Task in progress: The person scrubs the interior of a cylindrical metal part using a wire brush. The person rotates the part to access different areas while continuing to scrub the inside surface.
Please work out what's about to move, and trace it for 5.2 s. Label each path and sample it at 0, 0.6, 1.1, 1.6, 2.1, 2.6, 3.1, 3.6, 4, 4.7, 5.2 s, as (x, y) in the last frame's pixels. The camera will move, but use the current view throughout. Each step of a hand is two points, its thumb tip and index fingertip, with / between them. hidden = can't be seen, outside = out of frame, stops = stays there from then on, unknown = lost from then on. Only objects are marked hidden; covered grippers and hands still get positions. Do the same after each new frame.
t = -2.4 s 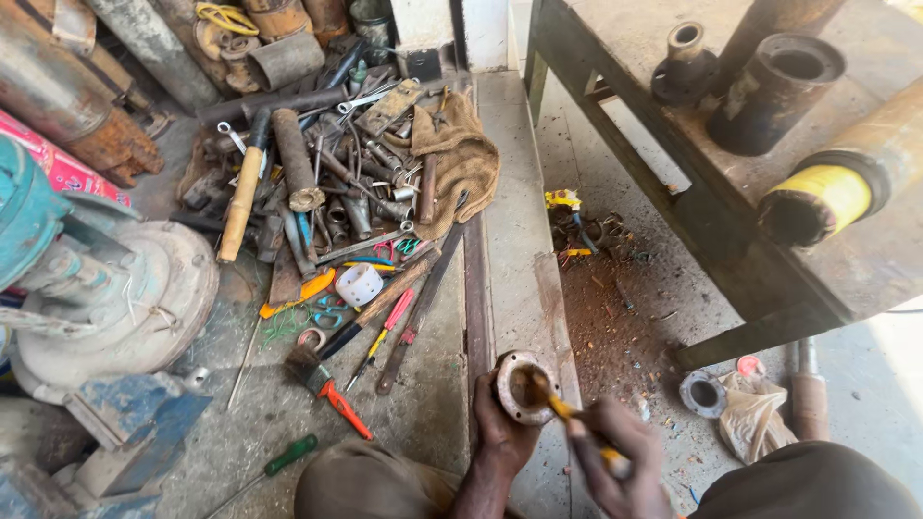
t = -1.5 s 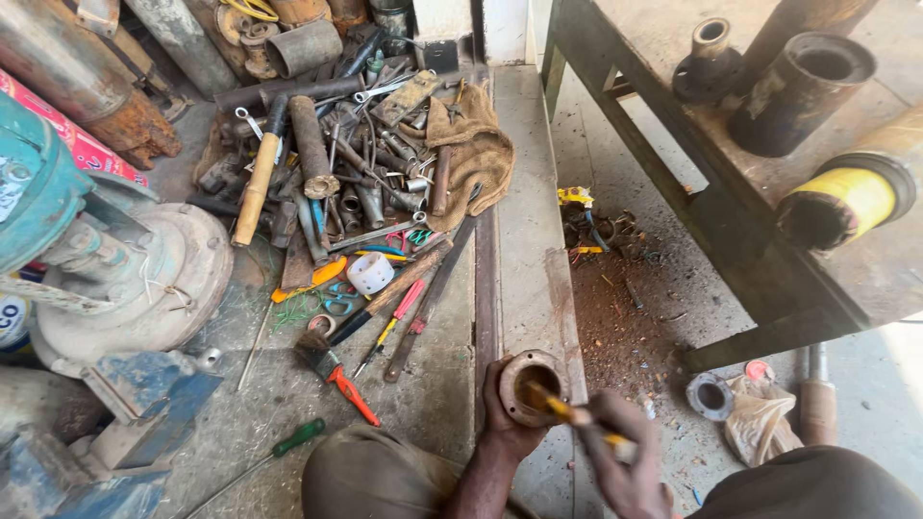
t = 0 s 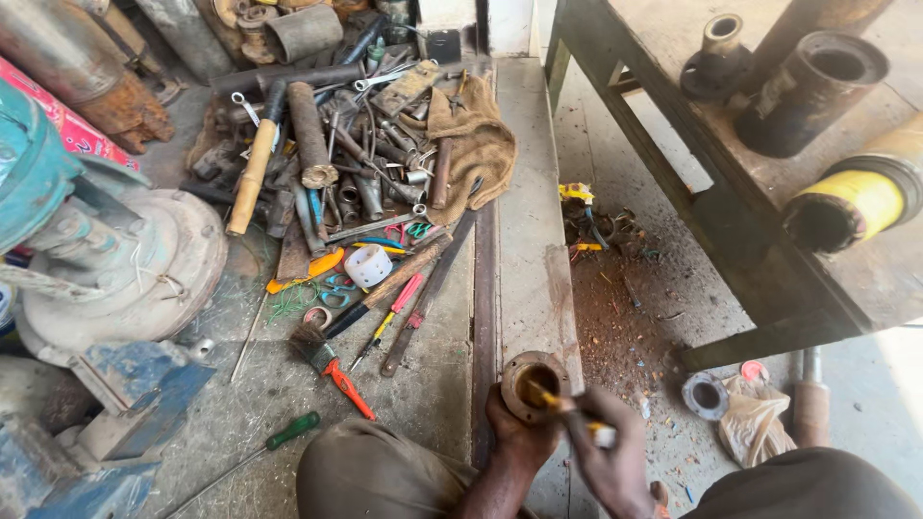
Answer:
rusty flanged cylindrical metal part: (535, 388) (534, 385) (545, 380) (544, 382) (565, 367) (606, 290) (559, 326) (567, 375) (576, 372) (569, 378) (568, 365)
yellow-handled scrubbing tool: (568, 411) (562, 410) (590, 411) (599, 400) (673, 391) (727, 364) (727, 346) (654, 405) (652, 408) (607, 401) (651, 399)
left hand: (504, 379)/(543, 358) (506, 375)/(540, 357) (512, 369)/(552, 356) (512, 377)/(554, 363) (528, 342)/(561, 340) (635, 315)/(600, 275) (530, 289)/(563, 300) (531, 342)/(578, 356) (544, 338)/(584, 352) (541, 338)/(582, 352) (538, 336)/(576, 343)
right hand: (578, 412)/(581, 418) (575, 407)/(583, 410) (582, 399)/(586, 406) (590, 388)/(598, 407) (711, 369)/(684, 384) (780, 347)/(754, 358) (769, 344)/(746, 346) (664, 416)/(657, 408) (646, 416)/(640, 407) (629, 416)/(620, 406) (642, 412)/(634, 400)

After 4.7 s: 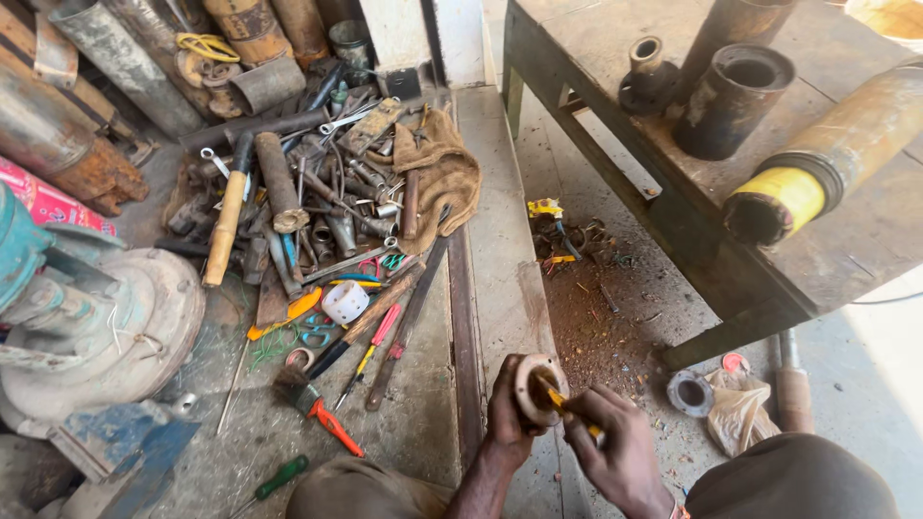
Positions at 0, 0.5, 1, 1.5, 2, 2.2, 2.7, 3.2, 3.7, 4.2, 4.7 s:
yellow-handled scrubbing tool: (567, 408) (602, 400) (578, 402) (587, 390) (586, 410) (565, 413) (565, 410) (596, 404) (589, 407) (570, 410) (603, 406)
right hand: (588, 420)/(580, 411) (595, 414)/(587, 403) (583, 408)/(583, 401) (593, 393)/(589, 390) (587, 425)/(582, 414) (571, 428)/(567, 418) (579, 422)/(576, 412) (590, 420)/(583, 413) (591, 419)/(588, 411) (587, 422)/(580, 410) (596, 422)/(588, 413)

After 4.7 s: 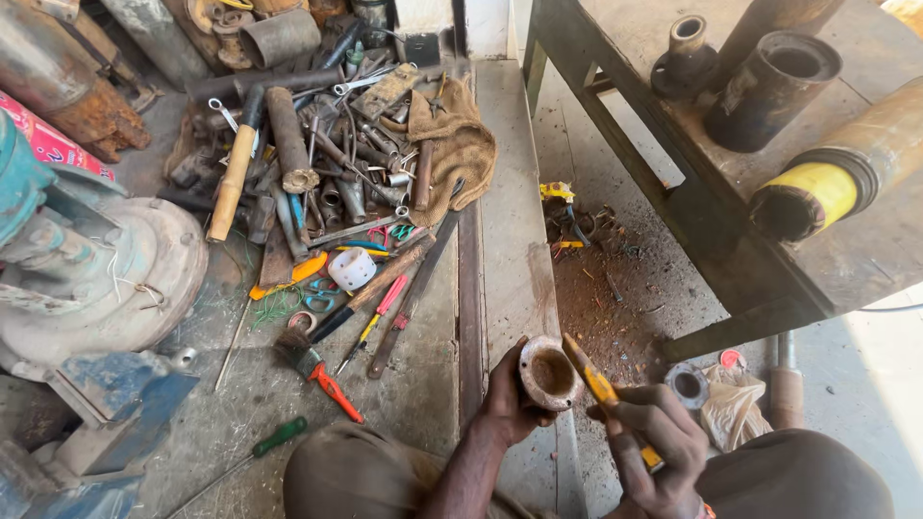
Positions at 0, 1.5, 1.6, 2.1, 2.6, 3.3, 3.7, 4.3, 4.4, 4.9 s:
yellow-handled scrubbing tool: (607, 399) (603, 395) (582, 397) (597, 395) (579, 399) (602, 400) (591, 403) (586, 399) (584, 402) (615, 409)
left hand: (514, 345)/(559, 363) (510, 345)/(549, 346) (509, 346)/(547, 344) (508, 345)/(552, 349) (518, 351)/(553, 339) (508, 352)/(550, 342) (509, 344)/(562, 350) (509, 344)/(555, 352) (512, 344)/(557, 352) (515, 342)/(537, 341)
right hand: (599, 415)/(592, 405) (597, 404)/(591, 395) (595, 410)/(589, 401) (589, 406)/(586, 396) (588, 415)/(587, 407) (595, 407)/(592, 397) (593, 415)/(592, 407) (585, 407)/(583, 387) (582, 408)/(580, 391) (611, 412)/(601, 404)

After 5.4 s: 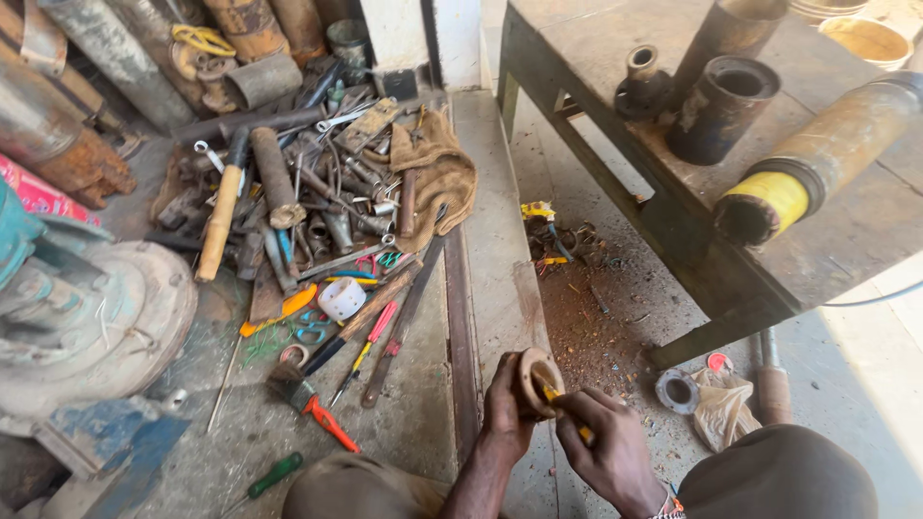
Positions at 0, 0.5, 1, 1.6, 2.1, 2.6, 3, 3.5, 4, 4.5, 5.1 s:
yellow-handled scrubbing tool: (562, 409) (590, 403) (589, 410) (578, 399) (562, 395) (579, 406) (584, 404) (544, 404) (561, 400) (581, 405) (551, 405)
left hand: (505, 357)/(540, 355) (501, 357)/(539, 358) (506, 351)/(545, 363) (508, 356)/(545, 364) (480, 354)/(535, 353) (485, 360)/(539, 359) (486, 357)/(536, 358) (484, 358)/(542, 366) (487, 348)/(543, 362) (495, 347)/(548, 371) (499, 347)/(555, 382)
right hand: (577, 417)/(571, 405) (584, 413)/(579, 402) (586, 416)/(582, 405) (575, 408)/(573, 394) (580, 398)/(576, 400) (569, 410)/(566, 416) (576, 412)/(571, 413) (555, 414)/(557, 409) (562, 414)/(563, 411) (580, 414)/(577, 413) (557, 415)/(558, 405)

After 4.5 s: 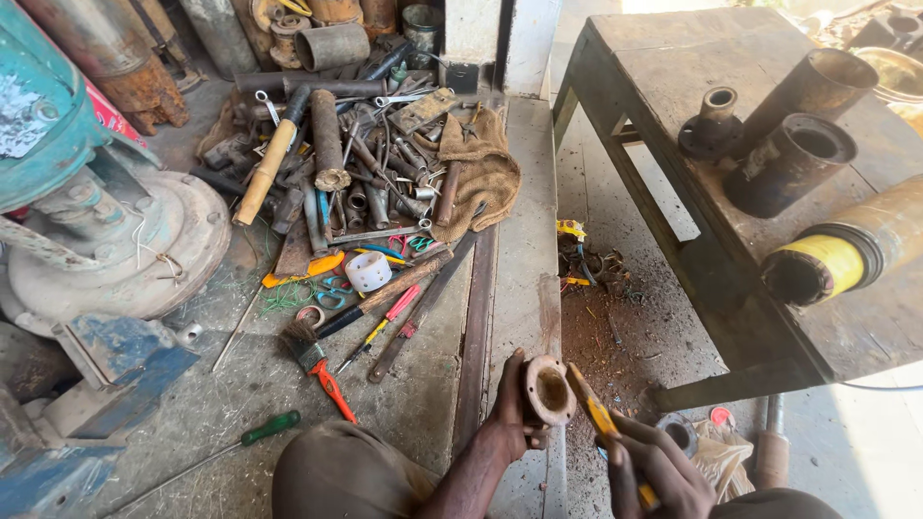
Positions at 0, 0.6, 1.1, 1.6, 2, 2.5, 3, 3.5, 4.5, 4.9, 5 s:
yellow-handled scrubbing tool: (604, 424) (573, 419) (586, 424) (578, 424) (575, 425) (576, 426) (601, 425) (606, 431) (575, 430) (590, 434) (588, 433)
left hand: (515, 352)/(561, 385) (520, 352)/(568, 398) (531, 366)/(561, 366) (523, 363)/(557, 380) (523, 366)/(563, 387) (523, 365)/(562, 385) (524, 365)/(564, 388) (521, 366)/(558, 385) (513, 366)/(560, 375) (514, 366)/(555, 365) (514, 364)/(555, 364)
right hand: (602, 433)/(598, 432) (577, 430)/(579, 420) (582, 419)/(582, 420) (590, 433)/(585, 431) (590, 433)/(585, 434) (583, 429)/(580, 430) (601, 429)/(596, 437) (608, 435)/(601, 437) (593, 431)/(588, 434) stops

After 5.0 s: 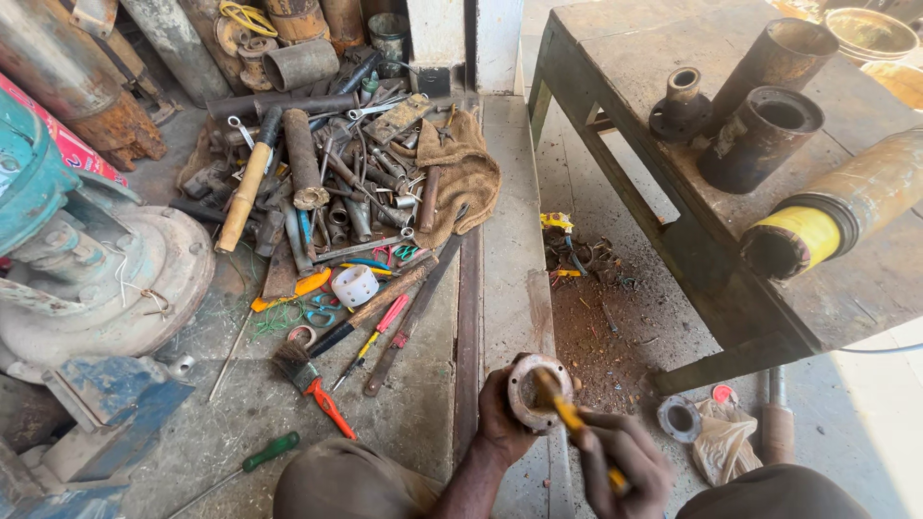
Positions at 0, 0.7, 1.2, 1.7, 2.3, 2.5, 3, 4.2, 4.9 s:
rusty flanged cylindrical metal part: (538, 392) (535, 393) (536, 389) (537, 386) (528, 393) (528, 382) (529, 387) (588, 317) (517, 361)
yellow-handled scrubbing tool: (578, 427) (565, 424) (565, 417) (578, 418) (554, 422) (585, 418) (573, 428) (675, 384) (695, 392)
left hand: (506, 363)/(547, 360) (510, 360)/(542, 361) (509, 360)/(549, 363) (507, 356)/(544, 359) (503, 366)/(539, 367) (500, 359)/(537, 361) (497, 357)/(530, 351) (601, 316)/(582, 299) (492, 341)/(529, 346)
right hand: (578, 426)/(575, 429) (573, 427)/(572, 428) (581, 423)/(579, 425) (577, 421)/(578, 423) (568, 425)/(568, 425) (578, 417)/(577, 420) (567, 424)/(568, 426) (710, 373)/(689, 378) (729, 382)/(713, 380)

